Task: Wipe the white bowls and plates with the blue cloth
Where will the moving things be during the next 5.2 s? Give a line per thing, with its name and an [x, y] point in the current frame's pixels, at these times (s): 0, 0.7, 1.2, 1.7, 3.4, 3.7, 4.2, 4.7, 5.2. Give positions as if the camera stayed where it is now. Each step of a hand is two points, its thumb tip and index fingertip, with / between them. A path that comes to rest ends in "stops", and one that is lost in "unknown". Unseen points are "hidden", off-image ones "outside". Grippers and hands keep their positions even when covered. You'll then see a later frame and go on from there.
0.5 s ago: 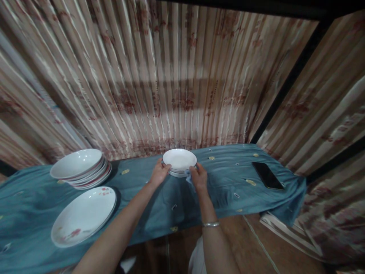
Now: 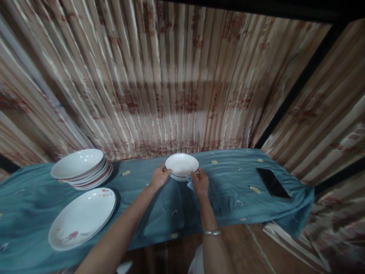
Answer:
blue cloth: [190, 184] [194, 184] [194, 186] [120, 233] [164, 218] [173, 207] [159, 198] [160, 189] [145, 186]
white floral plate: [83, 218] [83, 218] [83, 218] [94, 214] [139, 203] [149, 203] stops
left hand: [170, 169]/[171, 167] [168, 172]/[162, 166] [99, 212]/[99, 200] [65, 224]/[61, 217] [118, 223]/[115, 206] [129, 219]/[127, 202] [131, 216]/[130, 200] stops
right hand: [192, 171]/[194, 168] [196, 172]/[202, 169] [198, 177]/[197, 175] [115, 222]/[119, 202] [157, 202]/[157, 191] [170, 191]/[171, 186] [161, 196]/[159, 186] [164, 191]/[162, 190] [149, 188]/[149, 185]

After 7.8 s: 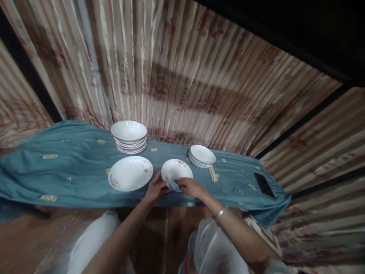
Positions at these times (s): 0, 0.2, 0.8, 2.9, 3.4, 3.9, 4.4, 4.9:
blue cloth: [175, 186] [180, 182] [181, 163] [181, 169] [168, 171] [165, 178] [182, 185] [200, 190]
right hand: [181, 188]/[176, 192] [188, 184]/[184, 187] [186, 165]/[184, 165] [185, 173]/[182, 174] [172, 171]/[167, 165] [168, 181]/[163, 183] [186, 189]/[183, 191] [203, 188]/[203, 189]

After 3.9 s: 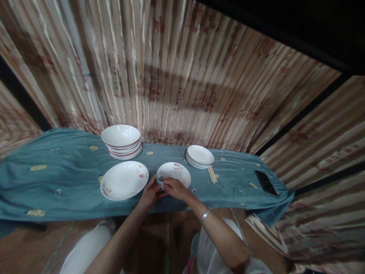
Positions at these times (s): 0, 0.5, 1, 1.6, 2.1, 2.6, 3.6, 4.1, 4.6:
blue cloth: [161, 183] [179, 189] [199, 194] [198, 199] [198, 191] [160, 174] [183, 166] [192, 170] [187, 180]
white floral plate: [173, 177] [174, 178] [174, 178] [174, 178] [173, 177] [175, 171] [165, 178] [175, 181] [174, 183]
left hand: [163, 184]/[159, 174] [164, 184]/[158, 173] [161, 185]/[160, 176] [172, 194]/[174, 183] [176, 192]/[180, 192] [158, 184]/[159, 184] [150, 176]/[152, 175] [164, 179]/[169, 177] [164, 181]/[166, 177]
right hand: [165, 186]/[159, 189] [183, 193]/[180, 196] [201, 191]/[201, 193] [201, 197]/[202, 196] [201, 188]/[200, 189] [162, 185]/[159, 172] [183, 165]/[178, 165] [193, 169]/[188, 170] [187, 184]/[188, 177]

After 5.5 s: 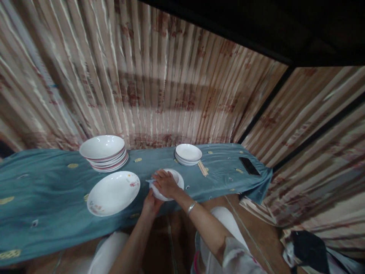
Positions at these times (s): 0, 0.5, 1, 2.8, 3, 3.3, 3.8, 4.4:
blue cloth: [151, 182] [161, 169] [178, 174] [153, 171] [161, 166] [172, 167] [180, 175] [178, 190]
right hand: [153, 183]/[151, 177] [162, 172]/[160, 169] [177, 178]/[177, 171] [157, 171]/[158, 173] [165, 168]/[164, 171] [174, 169]/[172, 171] [179, 180]/[179, 174] [173, 196]/[181, 184]

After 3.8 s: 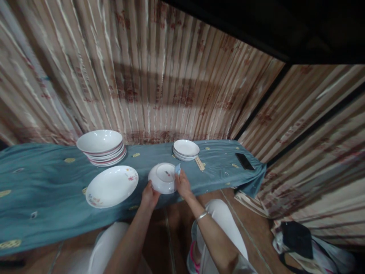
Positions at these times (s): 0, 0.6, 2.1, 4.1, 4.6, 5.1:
blue cloth: [177, 169] [175, 184] [147, 172] [168, 189] [187, 184] [191, 170]
white floral plate: [164, 178] [164, 178] [165, 178] [166, 177] [179, 164] [194, 144]
left hand: [153, 180]/[154, 175] [152, 180]/[154, 175] [146, 180]/[154, 173] [159, 180]/[158, 176] [174, 176]/[173, 174] [190, 159]/[191, 158]
right hand: [176, 175]/[176, 168] [170, 189]/[178, 178] [152, 171]/[151, 171] [173, 189]/[166, 186] [192, 177]/[185, 176] unknown

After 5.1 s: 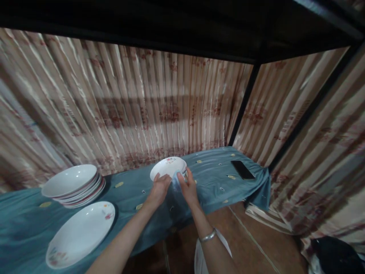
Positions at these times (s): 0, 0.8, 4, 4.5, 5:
blue cloth: [175, 197] [183, 177] [140, 204] [131, 220] [119, 207]
white floral plate: [81, 234] [81, 234] [113, 224] [138, 208] [142, 207]
left hand: [172, 183]/[172, 182] [179, 176]/[179, 176] [90, 245]/[82, 239] [119, 218]/[117, 213] [122, 219]/[119, 210]

